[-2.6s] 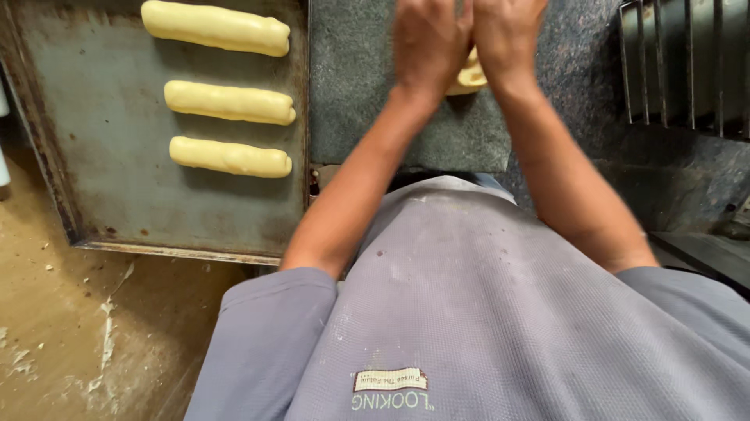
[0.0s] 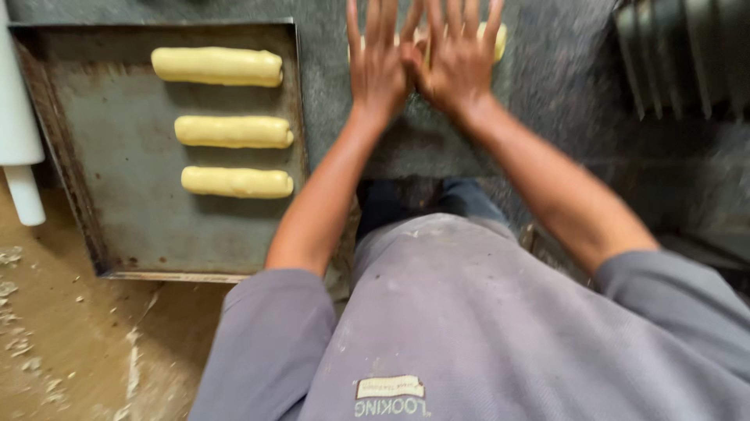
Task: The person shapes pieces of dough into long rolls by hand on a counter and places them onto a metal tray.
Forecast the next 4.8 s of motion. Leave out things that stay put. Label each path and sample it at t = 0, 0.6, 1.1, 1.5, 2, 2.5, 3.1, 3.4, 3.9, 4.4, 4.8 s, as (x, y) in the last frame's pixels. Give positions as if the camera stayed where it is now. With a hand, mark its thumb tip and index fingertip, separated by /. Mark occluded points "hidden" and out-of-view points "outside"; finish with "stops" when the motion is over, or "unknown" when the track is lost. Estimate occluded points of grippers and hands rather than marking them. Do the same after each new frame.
slim dough roll: (428, 46) (424, 62) (434, 94) (388, 163) (235, 251) (250, 242) stops

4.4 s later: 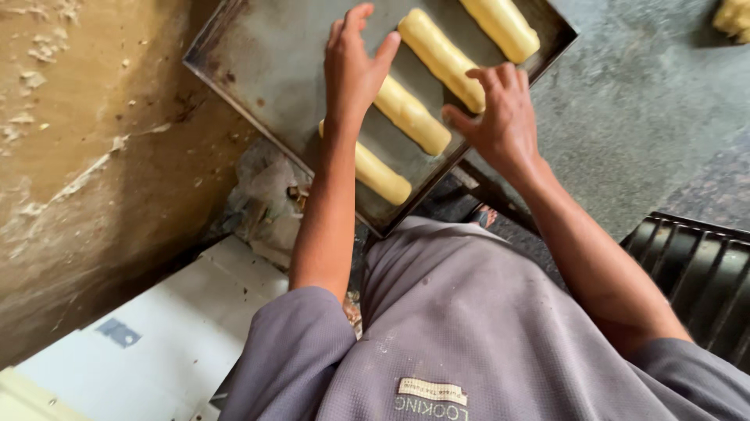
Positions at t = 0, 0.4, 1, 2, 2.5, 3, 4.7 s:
thick dough roll: (502, 23) (502, 23) (498, 2) (506, 32) (506, 32) (506, 32) hidden
left hand: (395, 40)/(370, 11) (436, 33)/(427, 12) outside (488, 101)/(479, 62) (342, 148)/(326, 130) (364, 79)/(342, 53) unknown
right hand: (448, 116)/(470, 77) (462, 103)/(475, 66) (504, 52)/(530, 5) (546, 158)/(566, 136) (543, 159)/(561, 138) (425, 141)/(436, 98) (612, 113)/(632, 97)

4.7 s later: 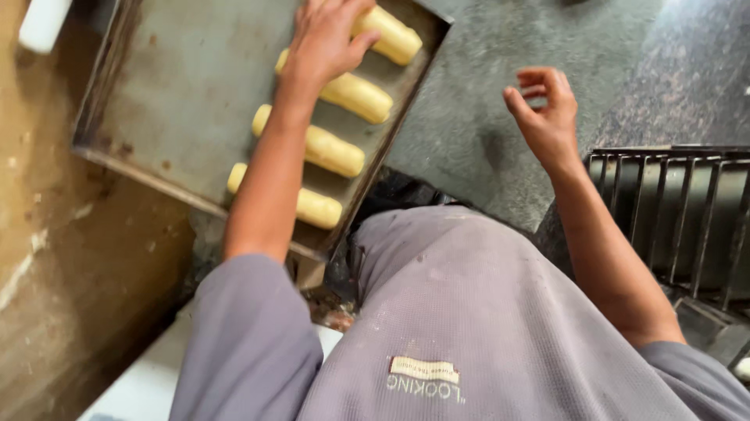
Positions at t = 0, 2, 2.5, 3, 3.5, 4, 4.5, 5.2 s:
yellow dough piece: hidden hidden (560, 90) (552, 124) (539, 153) (534, 144) (561, 131) (547, 137)

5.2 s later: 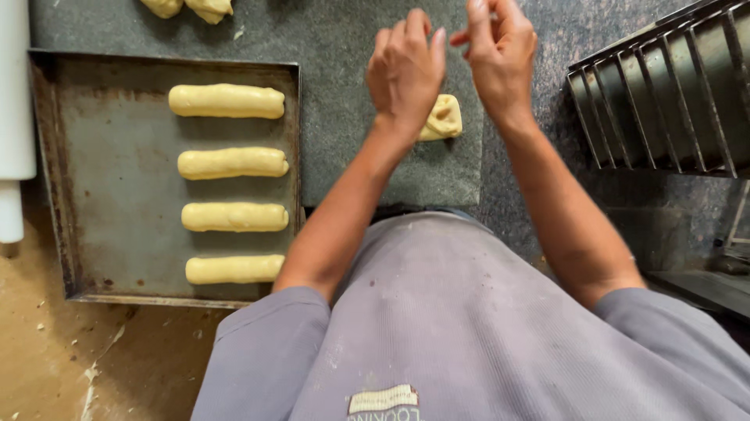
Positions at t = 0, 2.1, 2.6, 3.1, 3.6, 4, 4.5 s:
yellow dough piece: (434, 118) (436, 119) (438, 100) (439, 85) (430, 123) (224, 161) (108, 106)
left hand: (436, 41)/(423, 41) (442, 128)/(447, 93) (437, 118)/(433, 84) (437, 59)/(427, 41) (395, 140)/(393, 108) (208, 166)/(193, 139) (126, 87)/(73, 103)
right hand: (473, 18)/(463, 29) (419, 134)/(447, 89) (423, 125)/(447, 83) (448, 58)/(460, 29) (466, 142)/(473, 109) (297, 158)/(290, 131) (252, 180)/(238, 132)

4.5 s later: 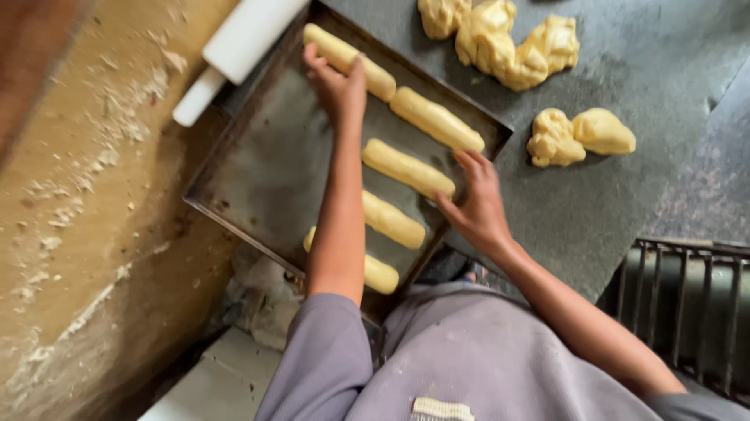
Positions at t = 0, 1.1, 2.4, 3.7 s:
yellow dough piece: (349, 62) (394, 73) (394, 73) hidden
lumpy dough piece: (554, 138) (618, 251) (615, 250) (577, 233)
left hand: (360, 54)/(311, 40) (655, 272)/(675, 243) (637, 230)/(616, 230) (533, 198)/(526, 188)
right hand: (439, 191)/(462, 149) (686, 238)/(632, 226) (685, 249)/(665, 244) (566, 243)/(588, 240)

